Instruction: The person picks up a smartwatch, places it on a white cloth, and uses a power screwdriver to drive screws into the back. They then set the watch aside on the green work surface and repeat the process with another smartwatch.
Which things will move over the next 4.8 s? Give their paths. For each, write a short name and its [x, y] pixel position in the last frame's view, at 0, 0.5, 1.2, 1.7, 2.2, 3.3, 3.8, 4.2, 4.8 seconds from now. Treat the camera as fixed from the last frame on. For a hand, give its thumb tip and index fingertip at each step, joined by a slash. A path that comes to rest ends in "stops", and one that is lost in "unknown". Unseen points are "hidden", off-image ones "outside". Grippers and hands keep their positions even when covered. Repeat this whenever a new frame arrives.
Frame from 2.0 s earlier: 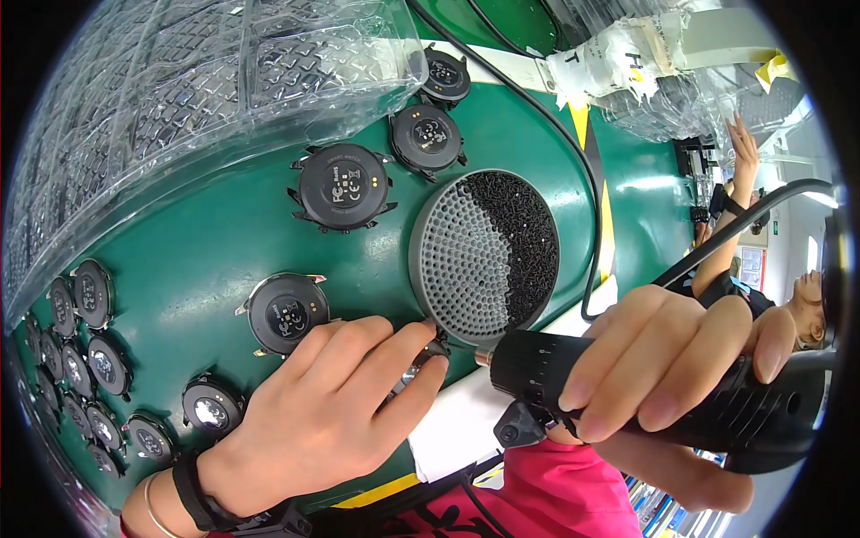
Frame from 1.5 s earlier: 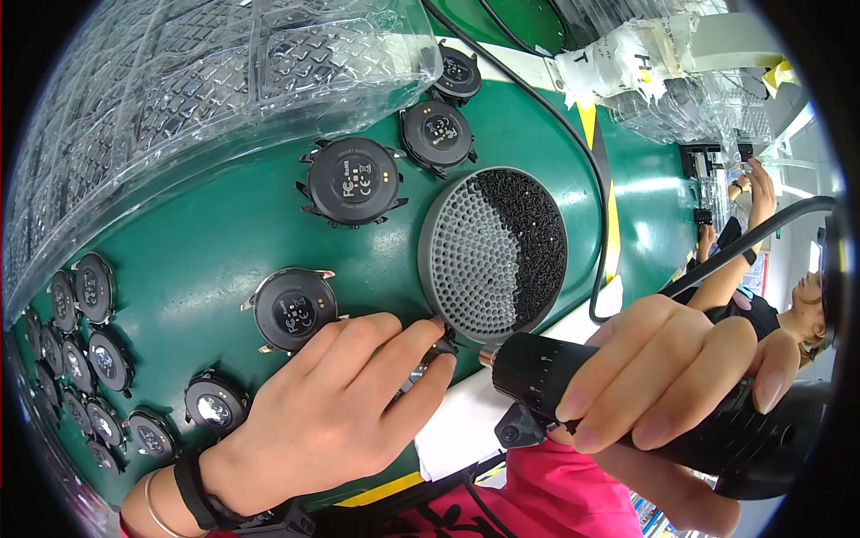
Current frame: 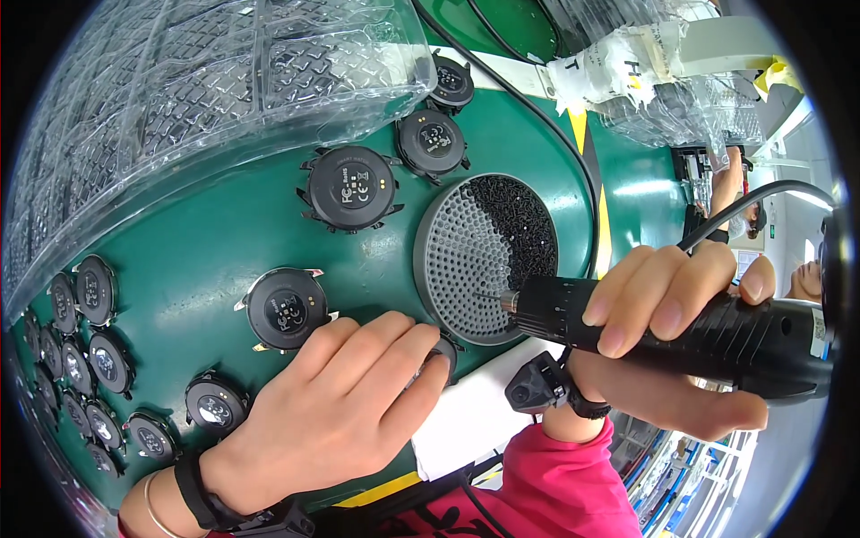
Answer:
black power screwdriver: [665, 330] [682, 352] [662, 338] [668, 341] [652, 387] [666, 326] [671, 327] [655, 373] [643, 433]
right hand: [735, 472]/[757, 277] [745, 482]/[774, 319] [735, 483]/[756, 284] [759, 466]/[761, 287] [709, 513]/[755, 332] [758, 444]/[749, 270] [770, 427]/[756, 273] [731, 485]/[748, 316] [716, 496]/[759, 422]

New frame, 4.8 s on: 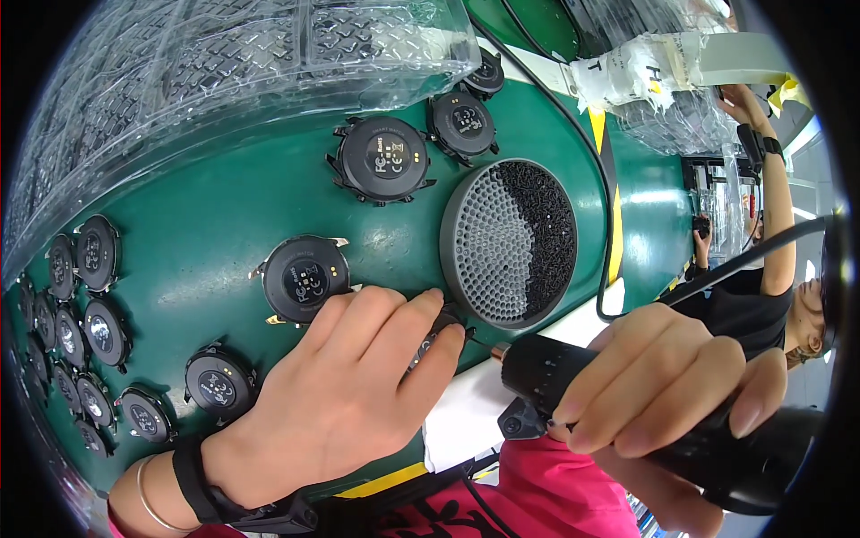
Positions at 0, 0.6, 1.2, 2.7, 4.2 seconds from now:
black power screwdriver: [658, 414] [695, 343] [714, 323] [675, 375] [680, 328]
black smartwatch: [433, 336] [412, 294] [367, 166] stops
black smartwatch with silver lugs: [305, 278] [305, 278] [302, 287] [424, 346] [425, 345]
left hand: [405, 384]/[448, 334] [387, 370]/[445, 312] [311, 378]/[327, 303] [406, 389]/[437, 356] [410, 395]/[439, 350]
right hand: [730, 477]/[770, 400] [770, 432]/[764, 283] [759, 433]/[747, 264] [715, 512]/[757, 340] [748, 456]/[765, 282]

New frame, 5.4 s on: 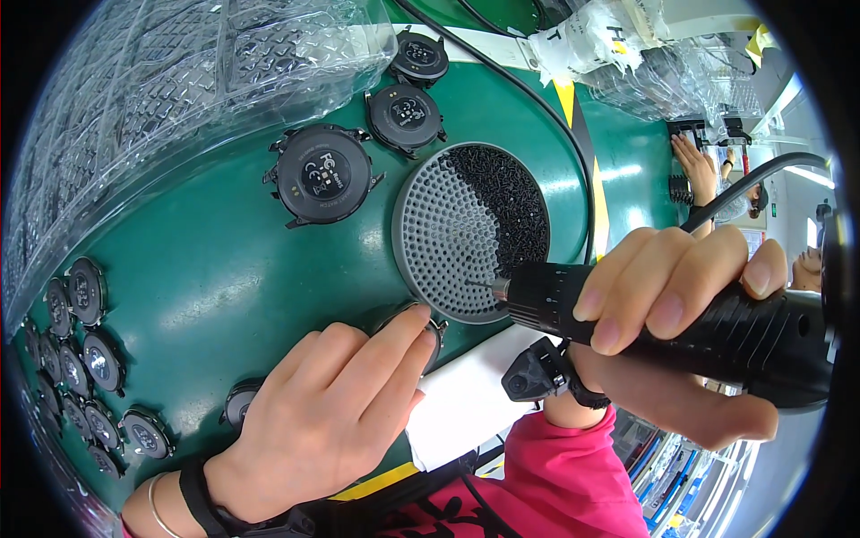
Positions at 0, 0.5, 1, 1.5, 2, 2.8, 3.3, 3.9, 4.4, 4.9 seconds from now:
black power screwdriver: [665, 325] [661, 332] [662, 325] [664, 328] [663, 314] [662, 305] [667, 293] [665, 299] [668, 337] [644, 368]
right hand: [720, 517]/[763, 276] [712, 514]/[765, 276] [724, 501]/[759, 254] [744, 484]/[760, 256] [763, 458]/[760, 240] [761, 451]/[763, 240] [790, 400]/[755, 202] [766, 432]/[758, 231] [775, 447]/[773, 270] [706, 523]/[760, 318]

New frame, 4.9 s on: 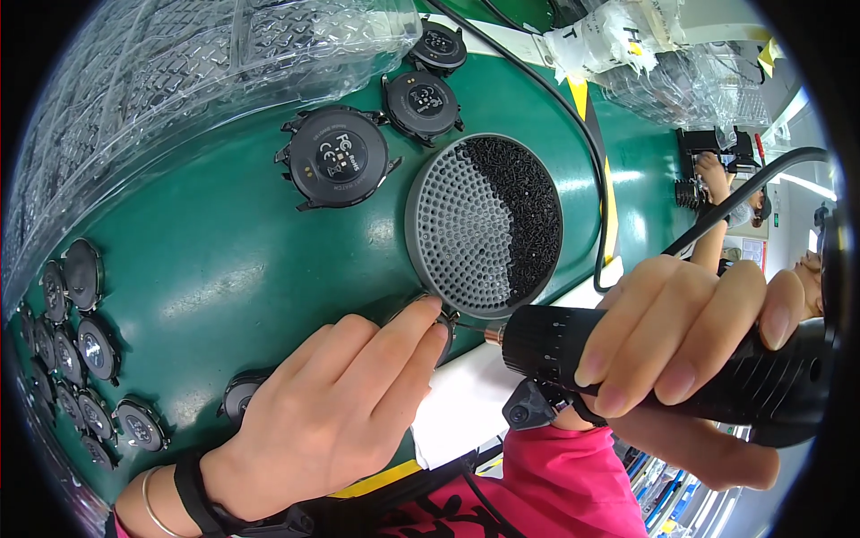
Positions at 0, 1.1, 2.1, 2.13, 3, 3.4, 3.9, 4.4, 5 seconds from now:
black power screwdriver: [665, 366] [697, 314] [656, 405] [655, 407] [689, 364] [701, 345] [663, 426] [695, 372] [739, 305]
black smartwatch with silver lugs: [418, 330] [413, 340] [420, 344] [419, 344] [410, 342] [415, 338] [418, 338] [416, 336] [339, 172]
left hand: [403, 380]/[420, 333] [392, 390]/[429, 332] [396, 386]/[416, 348] [395, 386]/[415, 348] [390, 387]/[431, 344] [397, 384]/[429, 338] [399, 382]/[426, 334] [401, 380]/[425, 331] [278, 288]/[318, 177]
right hand: [721, 523]/[778, 315] [768, 487]/[787, 245] [745, 504]/[790, 324] [747, 501]/[789, 319] unknown

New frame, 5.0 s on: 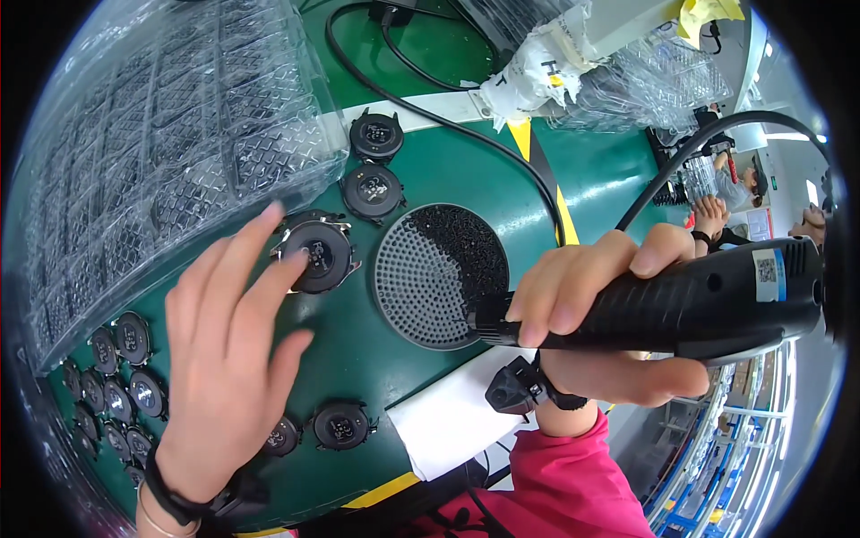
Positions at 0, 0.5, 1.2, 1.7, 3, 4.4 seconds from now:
black power screwdriver: [648, 309] [640, 312] [632, 333] [592, 387] [585, 399] [538, 388]
black smartwatch: [341, 425] [367, 407] [359, 376] [401, 376] [413, 369] [429, 375]
left hand: [283, 342]/[294, 268] [353, 440]/[374, 414] [351, 404]/[369, 370] [381, 410]/[418, 377] [402, 407]/[424, 372] [415, 413]/[426, 377]
right hand: [705, 423]/[647, 248] [684, 446]/[640, 254] [715, 453]/[678, 273] [635, 517]/[648, 337] [612, 515]/[607, 396] outside/[595, 439]

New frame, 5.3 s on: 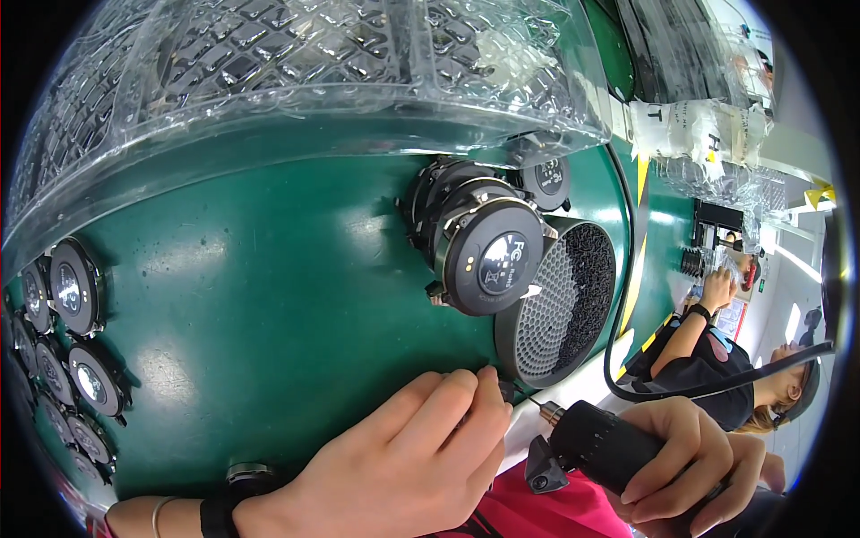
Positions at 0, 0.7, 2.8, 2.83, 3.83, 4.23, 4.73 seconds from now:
black power screwdriver: [652, 473] [653, 471] [649, 466] [649, 468] [713, 441] [707, 436] [717, 442]
black smartwatch: hidden [490, 393] [483, 388] [482, 389] [388, 374] [382, 374] [394, 376]

